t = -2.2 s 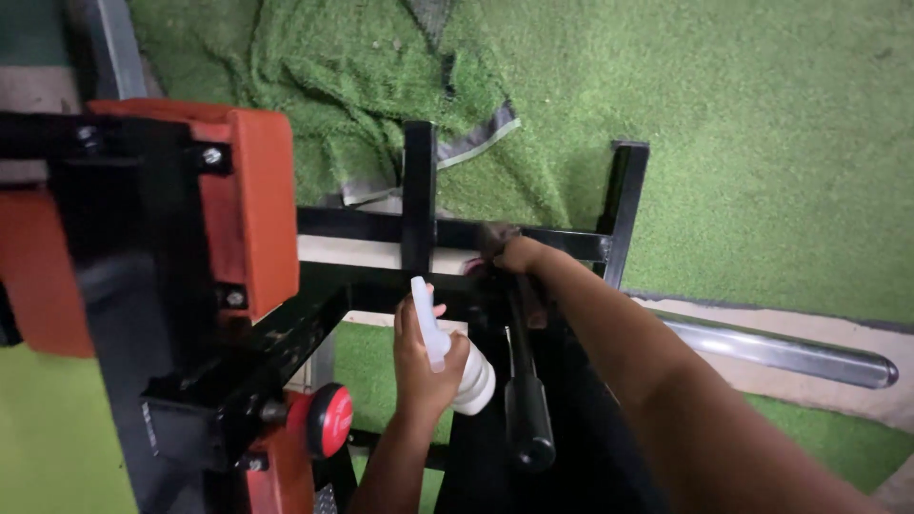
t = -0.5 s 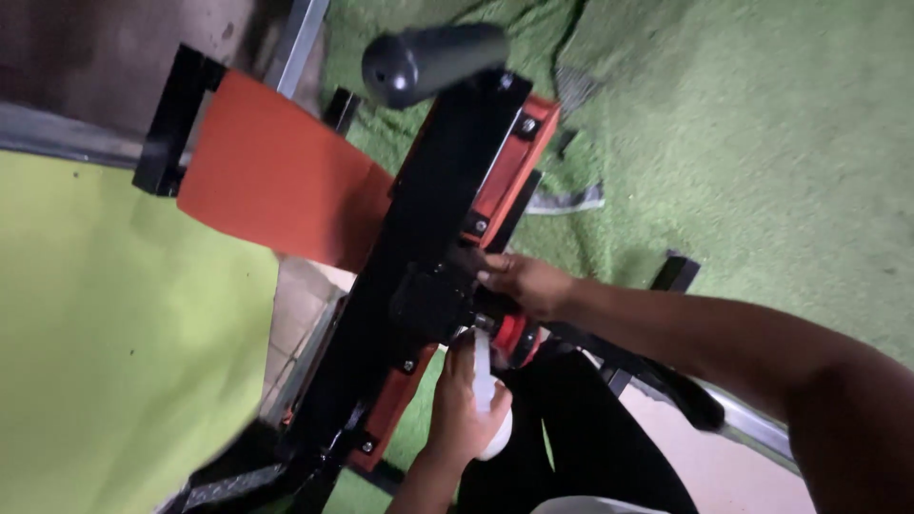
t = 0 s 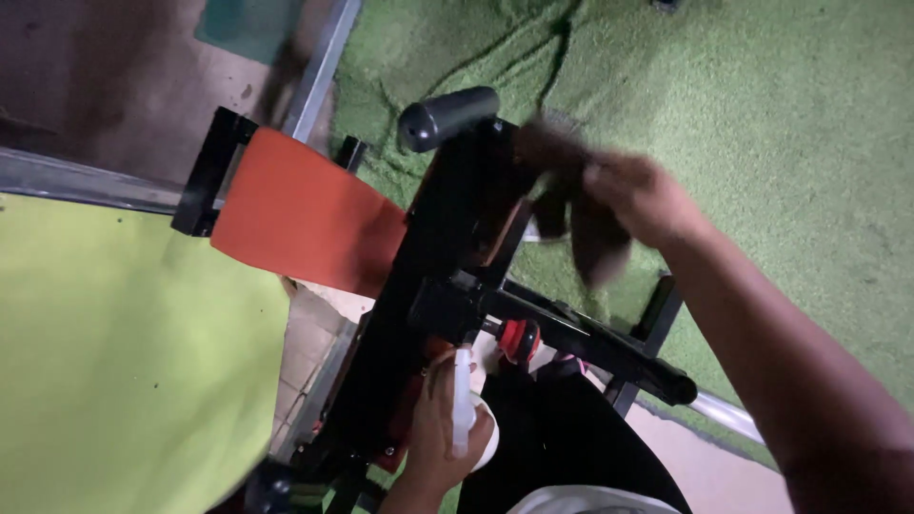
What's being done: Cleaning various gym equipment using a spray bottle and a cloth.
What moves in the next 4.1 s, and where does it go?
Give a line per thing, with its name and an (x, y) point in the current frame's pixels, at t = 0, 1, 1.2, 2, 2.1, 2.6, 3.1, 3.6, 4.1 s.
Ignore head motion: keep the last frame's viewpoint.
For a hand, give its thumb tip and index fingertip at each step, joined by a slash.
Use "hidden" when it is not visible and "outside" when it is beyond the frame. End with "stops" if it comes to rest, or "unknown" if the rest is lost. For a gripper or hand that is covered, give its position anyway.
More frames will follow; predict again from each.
white spray bottle: (470, 410) (403, 455) (390, 461) (580, 473) (644, 494) outside outside outside outside
brown cloth: (583, 200) (455, 131) (477, 139) (758, 339) (844, 373) outside outside outside outside
left hand: (479, 408)/(464, 351) (421, 424)/(379, 350) (407, 431)/(370, 361) (599, 445)/(636, 354) (669, 468)/(731, 385) outside outside outside outside
right hand: (576, 186)/(566, 184) (485, 79)/(469, 65) (502, 135)/(501, 115) (875, 281)/(752, 214) outside/(858, 275) outside outside outside outside

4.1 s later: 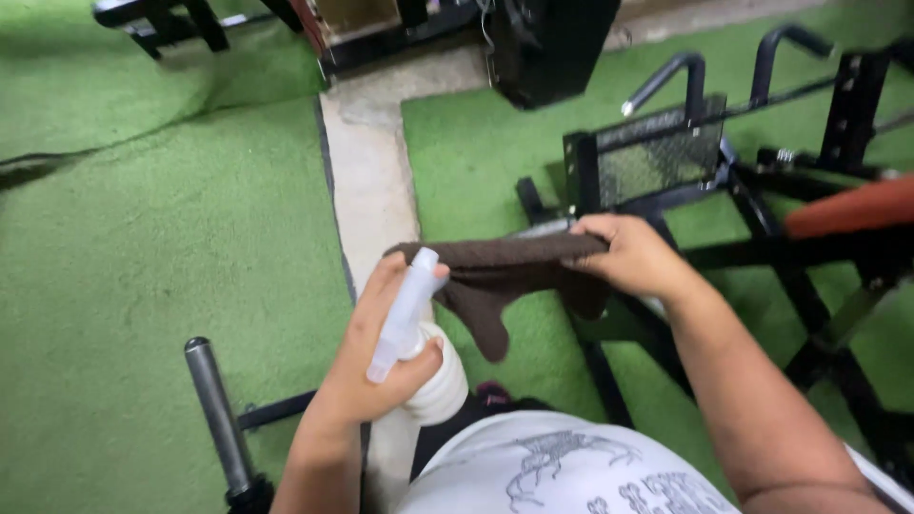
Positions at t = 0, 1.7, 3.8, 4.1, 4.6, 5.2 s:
white spray bottle: (420, 340) (819, 339) outside outside outside (912, 380)
brown cloth: (503, 278) outside outside outside (869, 491) outside
left hand: (434, 352)/(443, 280) (834, 360)/outside outside outside outside outside
right hand: (570, 267)/(571, 252) outside outside outside (824, 454)/(882, 449) outside

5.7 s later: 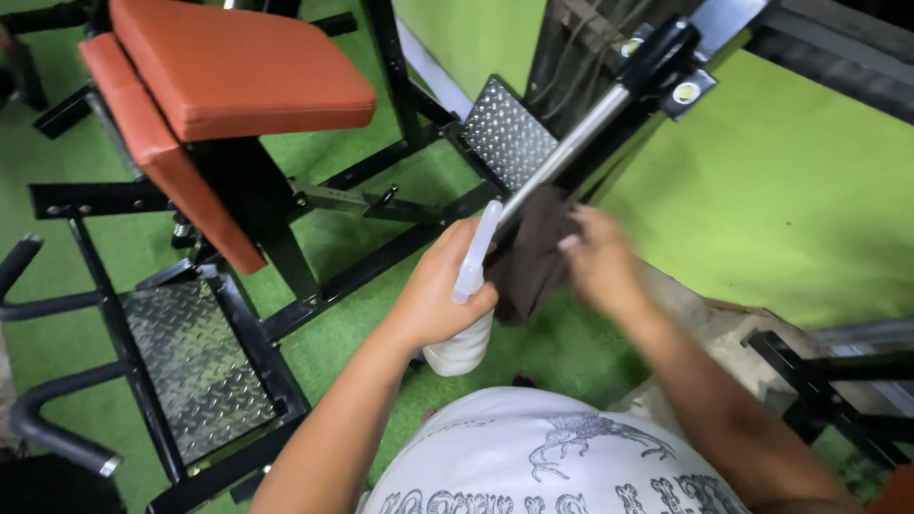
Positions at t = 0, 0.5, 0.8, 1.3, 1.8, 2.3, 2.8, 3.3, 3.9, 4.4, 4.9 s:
white spray bottle: (466, 293) (564, 268) (547, 262) (505, 259) (419, 293) (377, 321) (325, 350) (320, 386) (374, 368) (380, 359) (406, 370)
brown cloth: (536, 253) (872, 150) (677, 99) (683, 90) (755, 86) (516, 232) (483, 259) (487, 263) (582, 282) (576, 148) (479, 242)
left hand: (486, 289)/(494, 223) (591, 262)/(596, 210) (568, 254)/(575, 183) (524, 250)/(524, 181) (437, 276)/(424, 214) (392, 304)/(377, 242) (339, 333)/(323, 272) (336, 366)/(315, 306) (389, 349)/(371, 287) (396, 338)/(376, 276) (421, 349)/(399, 285)
right hand: (571, 237)/(574, 224) outside (670, 118)/(745, 34) outside (772, 77)/(829, 24) (493, 210)/(508, 199) (505, 226)/(502, 229) (464, 269)/(466, 268) (604, 220)/(596, 236) (516, 186)/(531, 143) (478, 249)/(479, 244)

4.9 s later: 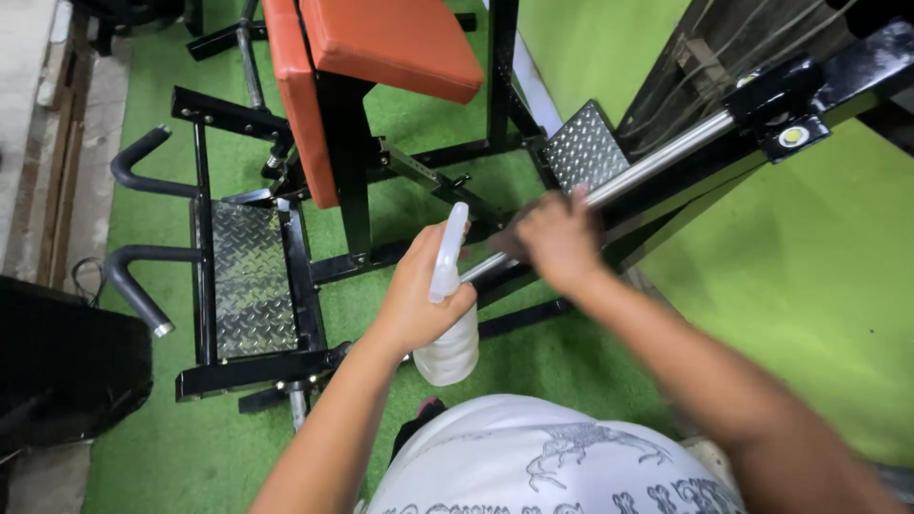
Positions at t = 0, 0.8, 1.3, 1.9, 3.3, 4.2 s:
white spray bottle: (446, 300) (370, 371) (286, 427) (244, 428) (155, 480) (142, 483)
brown cloth: (540, 228) (569, 238) (458, 305) (404, 330) (307, 359) (213, 361)
left hand: (464, 287)/(464, 223) (384, 357)/(373, 304) (298, 409)/(291, 366) (255, 416)/(255, 371) (158, 468)/(149, 435) (146, 473)/(136, 442)
right hand: (537, 234)/(539, 230) (522, 239)/(532, 239) (420, 308)/(428, 308) (372, 338)/(368, 329) (277, 347)/(293, 352) (168, 406)/(166, 391)

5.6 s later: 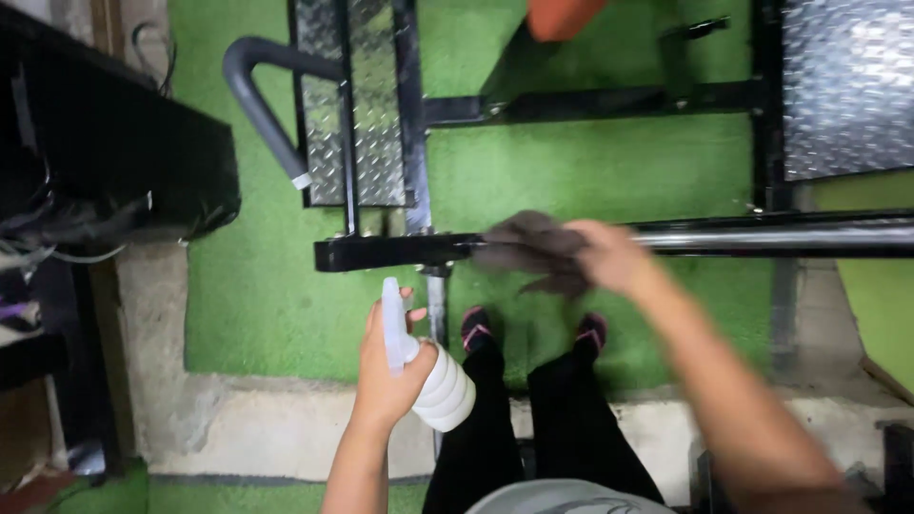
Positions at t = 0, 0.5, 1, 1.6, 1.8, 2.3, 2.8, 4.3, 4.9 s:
white spray bottle: (420, 363) (588, 336) (698, 368) (848, 396) (852, 396) (886, 403) (672, 377) (489, 347) (752, 378)
brown cloth: (536, 251) outside (777, 235) outside outside outside (814, 238) (570, 233) outside
left hand: (426, 344)/(404, 287) (604, 319)/(605, 250) (716, 352)/(732, 278) (876, 387)/(903, 305) (882, 388)/(903, 307) (913, 395)/outside (691, 361)/(688, 300) (494, 334)/(479, 283) (769, 365)/(785, 292)
right hand: (587, 258)/(563, 232) outside (718, 264)/(732, 233) outside outside outside (713, 282)/(759, 226) (561, 261)/(541, 237) (909, 261)/outside

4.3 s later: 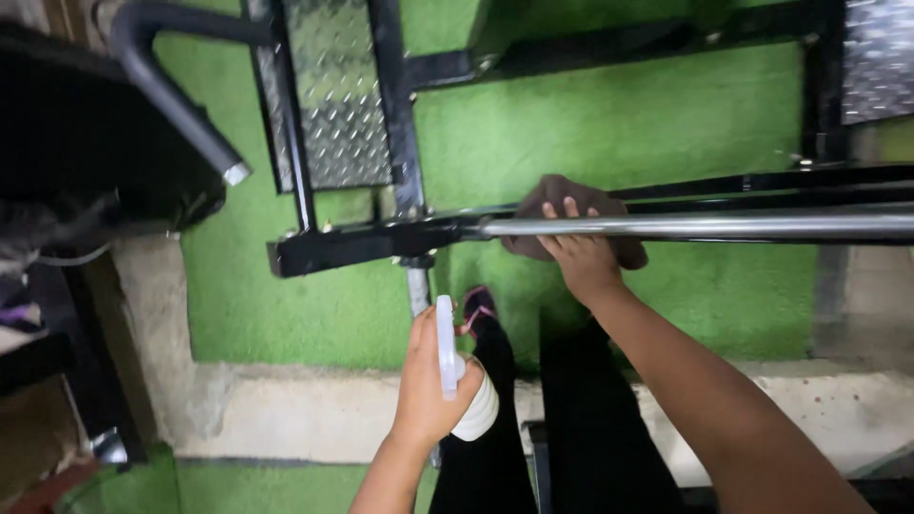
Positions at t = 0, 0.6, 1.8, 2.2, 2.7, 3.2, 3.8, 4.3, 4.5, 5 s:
white spray bottle: (458, 378) (797, 453) outside outside hidden hidden hidden hidden hidden hidden
brown cloth: (571, 217) outside outside outside hidden outside outside outside outside outside
left hand: (465, 361)/(445, 299) (823, 432)/(853, 332) unknown
right hand: (561, 250)/(537, 223) outside outside outside unknown

